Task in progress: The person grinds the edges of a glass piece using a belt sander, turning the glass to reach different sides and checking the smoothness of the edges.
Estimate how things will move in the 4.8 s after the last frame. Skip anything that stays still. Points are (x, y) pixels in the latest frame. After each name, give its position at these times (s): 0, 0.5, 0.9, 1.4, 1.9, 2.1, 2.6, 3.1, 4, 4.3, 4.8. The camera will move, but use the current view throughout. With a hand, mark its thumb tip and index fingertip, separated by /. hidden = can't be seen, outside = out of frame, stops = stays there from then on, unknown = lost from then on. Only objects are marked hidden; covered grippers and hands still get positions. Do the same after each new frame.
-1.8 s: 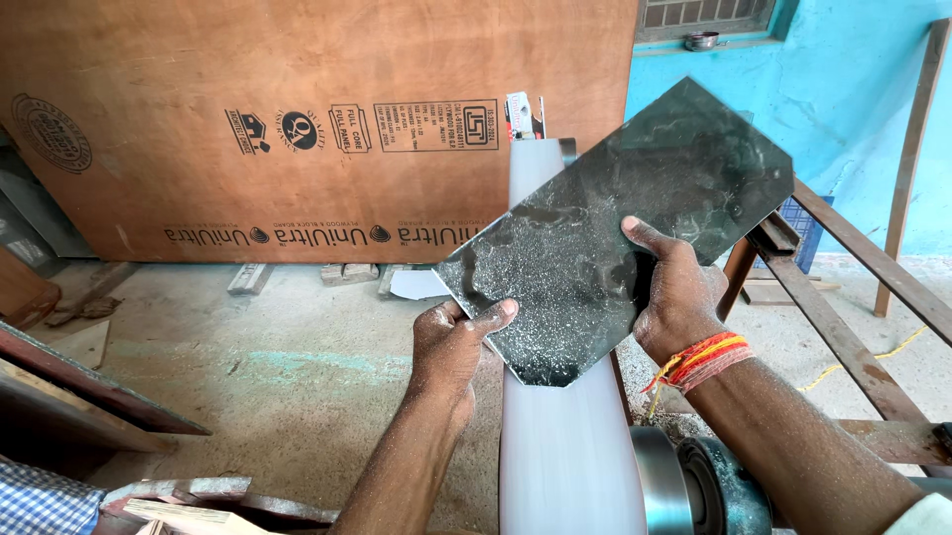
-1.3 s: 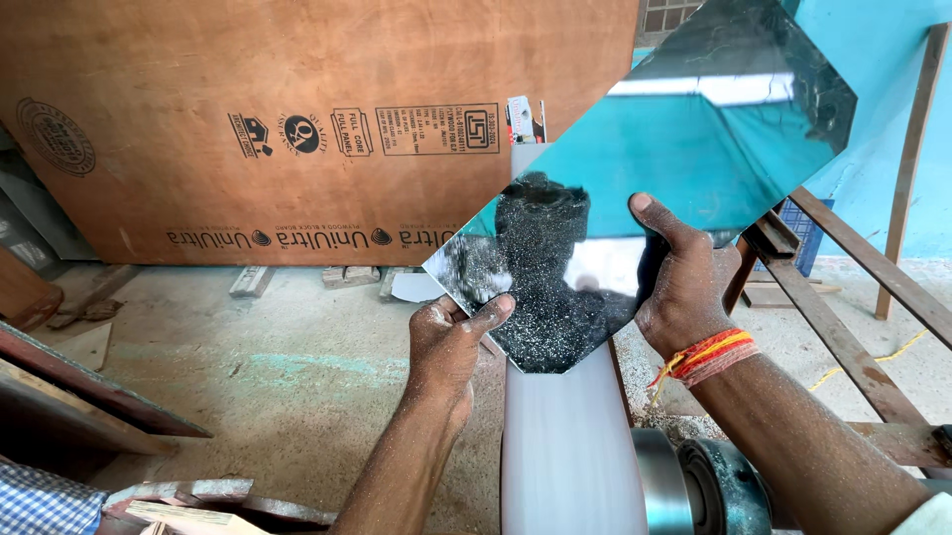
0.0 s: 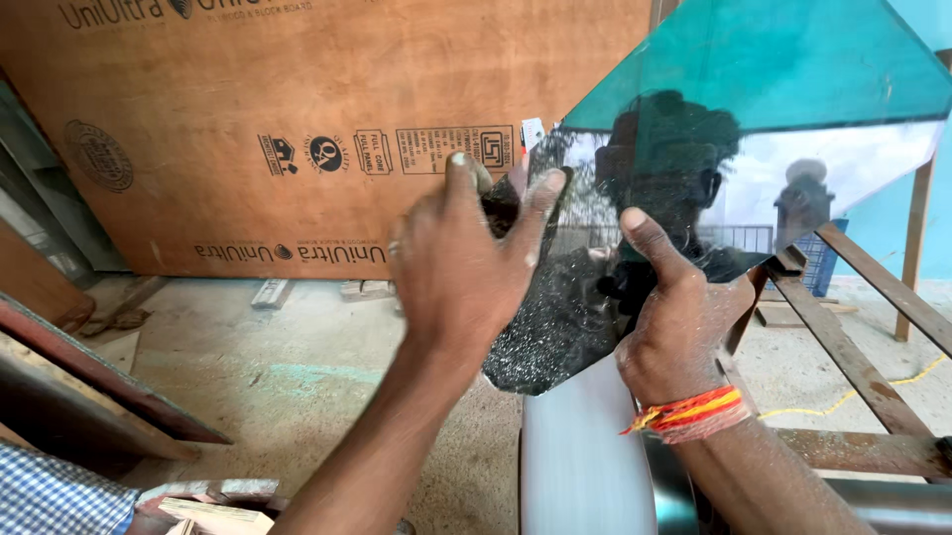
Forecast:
dark glass panel with cut corners: (692, 171) (601, 213) (579, 254) (571, 296) (644, 307) (653, 300) (677, 297) (673, 295) (665, 294) (652, 296) (627, 299)
left hand: (557, 190)/(475, 190) (537, 156)/(455, 211) (543, 182)/(455, 210) (554, 228)/(473, 237) (609, 255)/(542, 243) (620, 250)/(545, 239) (650, 244)/(571, 238) (647, 238)/(567, 235) (638, 239)/(561, 240) (625, 239)/(546, 242) (596, 243)/(525, 251)
right hand: (628, 220)/(701, 190) (625, 313)/(632, 346) (704, 160)/(807, 95) (624, 217)/(658, 221) (691, 207)/(761, 253) (702, 205)/(772, 248) (735, 199)/(792, 250) (743, 197)/(810, 247) (739, 196)/(799, 247) (729, 195)/(775, 243) (705, 192)/(744, 242)

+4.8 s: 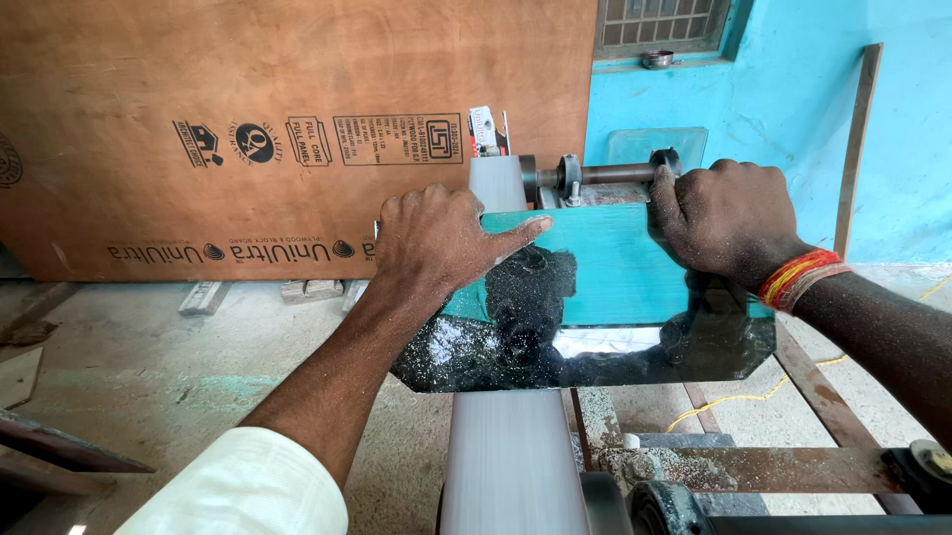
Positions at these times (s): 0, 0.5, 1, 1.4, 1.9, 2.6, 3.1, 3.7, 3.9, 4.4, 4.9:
dark glass panel with cut corners: (577, 297) (545, 297) (507, 302) (474, 305) (435, 311) (394, 318) (394, 315) (420, 307) (439, 303) (499, 302) (559, 302)
left hand: (541, 237)/(467, 247) (511, 237)/(436, 250) (471, 245)/(405, 262) (439, 250)/(377, 248) (399, 253)/(346, 239) (356, 263)/(304, 243) (359, 257)/(302, 250) (391, 250)/(329, 245) (407, 244)/(336, 254) (471, 244)/(402, 231) (531, 250)/(455, 248)
right hand: (656, 179)/(697, 231) (625, 188)/(662, 226) (583, 188)/(626, 233) (549, 194)/(590, 236) (505, 198)/(549, 235) (465, 205)/(505, 233) (474, 200)/(513, 239) (508, 194)/(543, 235) (528, 190)/(560, 231) (593, 188)/(622, 245) (657, 182)/(689, 238)

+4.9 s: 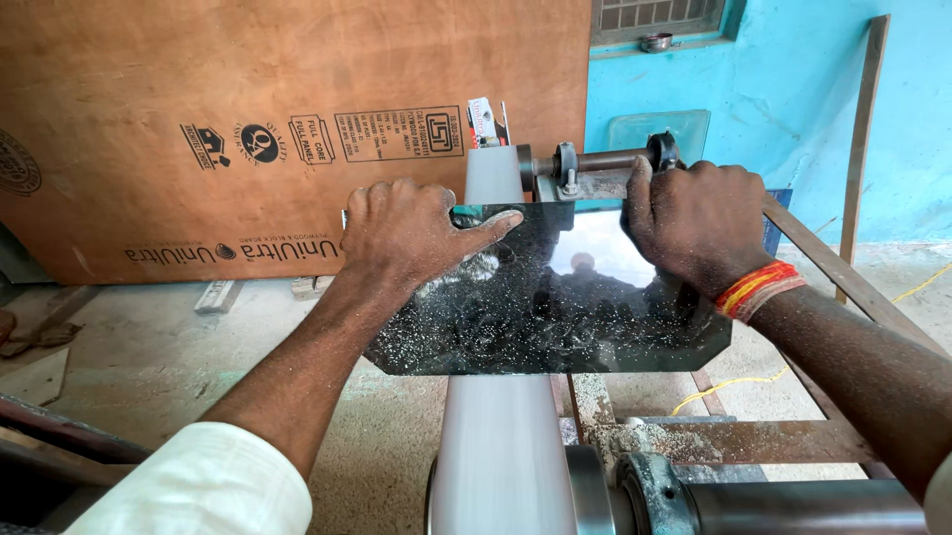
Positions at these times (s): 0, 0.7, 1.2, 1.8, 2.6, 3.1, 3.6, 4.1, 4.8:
dark glass panel with cut corners: (543, 287) (596, 281) (611, 284) (605, 294) (454, 312) (393, 311) (401, 289) (487, 283) (609, 286)
left hand: (513, 236)/(441, 238) (563, 227)/(489, 221) (583, 225)/(499, 232) (571, 230)/(498, 234) (415, 254)/(352, 270) (357, 254)/(291, 270) (358, 244)/(296, 235) (450, 238)/(381, 223) (586, 239)/(506, 222)
right hand: (634, 166)/(668, 220) (685, 165)/(726, 230) (698, 174)/(736, 217) (681, 185)/(714, 220) (513, 200)/(557, 232) (456, 194)/(499, 224) (477, 177)/(517, 213) (578, 167)/(612, 216) (715, 169)/(751, 235)

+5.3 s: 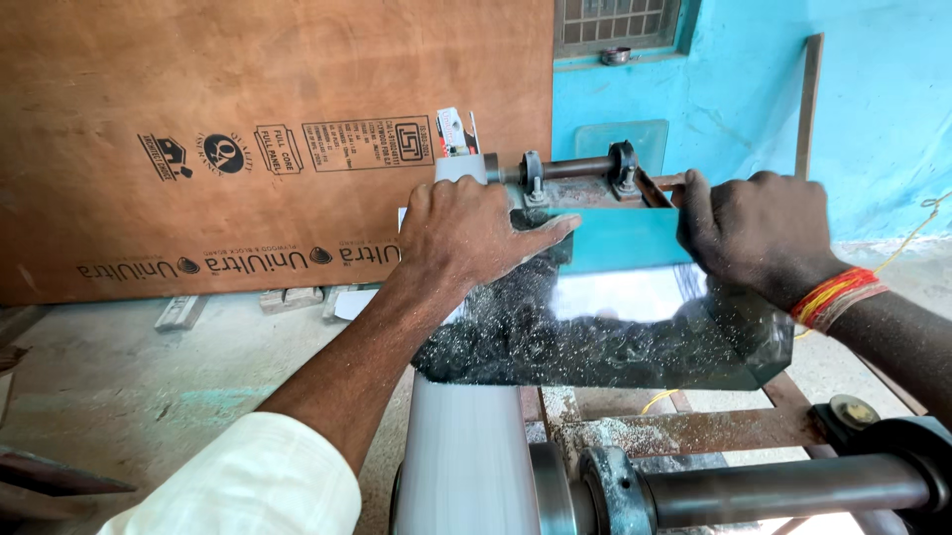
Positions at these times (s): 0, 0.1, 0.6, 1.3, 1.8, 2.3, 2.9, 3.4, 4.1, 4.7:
dark glass panel with cut corners: (601, 296) (592, 297) (492, 308) (344, 329) (294, 273) (415, 255) (413, 251) (379, 205) (362, 204) (368, 212)
left hand: (572, 238)/(498, 233) (564, 239)/(488, 235) (456, 249)/(390, 256) (304, 272)/(231, 295) (170, 168)/(68, 135) (355, 234)/(384, 244) (380, 273)/(377, 264) (429, 304)/(420, 294) (419, 311)/(411, 300) (417, 317)/(405, 308)
right hand: (686, 187)/(725, 233) (677, 187)/(717, 240) (556, 194)/(601, 236) (401, 206)/(449, 237) (406, 170)/(464, 205) (487, 213)/(502, 266) (487, 215)/(516, 273) (483, 190)/(531, 238) (477, 191)/(529, 235) (469, 202)/(527, 253)

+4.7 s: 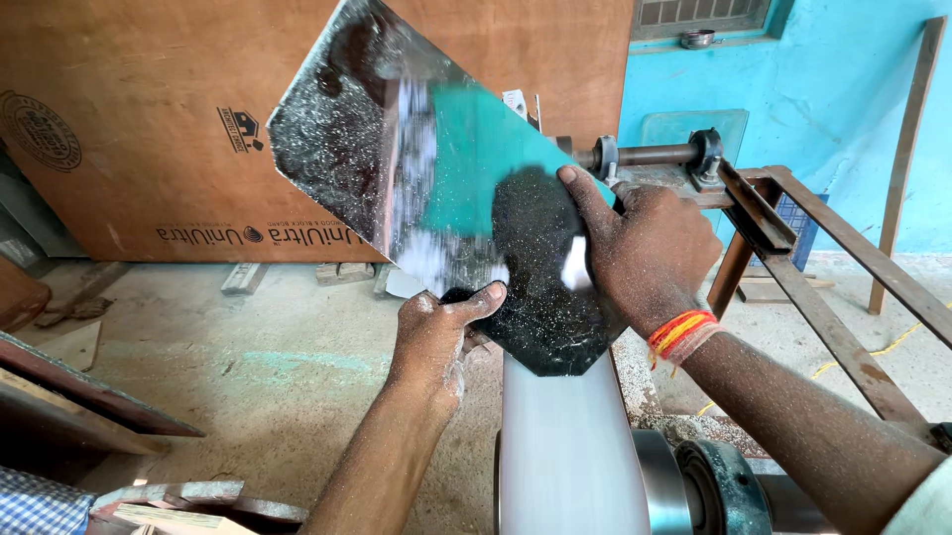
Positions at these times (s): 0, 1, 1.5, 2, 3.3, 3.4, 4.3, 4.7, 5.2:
dark glass panel with cut corners: (458, 186) (474, 236) (472, 235) (463, 213) (478, 229) (479, 212) (568, 183) (560, 178) (552, 171)
left hand: (499, 293)/(483, 284) (496, 305)/(479, 290) (494, 306)/(475, 293) (494, 304)/(481, 297) (492, 299)/(473, 286) (482, 278)/(471, 268) (527, 224)/(525, 250) (524, 230)/(504, 270) (517, 234)/(503, 268)
right hand: (564, 179)/(615, 235) (552, 207)/(612, 255) (550, 206)/(608, 255) (551, 194)/(607, 242) (559, 205)/(609, 260) (567, 198)/(603, 257) (584, 210)/(597, 233) (580, 216)/(588, 226) (572, 221)/(585, 237)

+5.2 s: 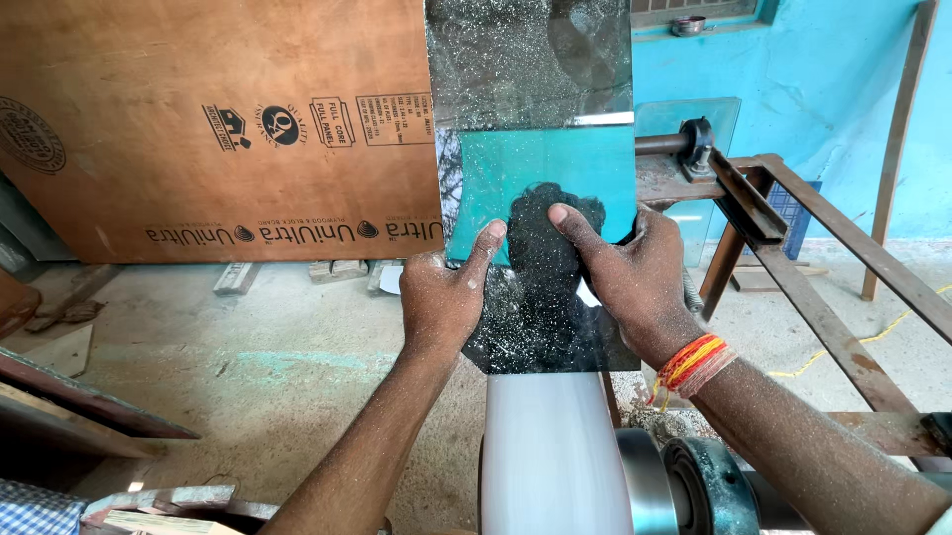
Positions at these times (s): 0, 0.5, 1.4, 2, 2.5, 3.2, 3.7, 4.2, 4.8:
dark glass panel with cut corners: (535, 166) (537, 169) (537, 198) (510, 190) (495, 189) (486, 182) (489, 193) (520, 206) (563, 194)
left hand: (502, 230)/(489, 265) (503, 232)/(495, 270) (504, 242)/(489, 271) (474, 244)/(468, 273) (461, 242)/(455, 272) (454, 241)/(449, 265) (456, 245)/(448, 281) (486, 248)/(477, 279) (532, 241)/(501, 284)
right hand: (556, 216)/(570, 233) (560, 219)/(573, 235) (566, 222)/(566, 236) (549, 222)/(549, 232) (538, 219)/(533, 231) (532, 220)/(526, 227) (538, 219)/(538, 226) (566, 222)/(555, 232) (612, 215)/(610, 243)

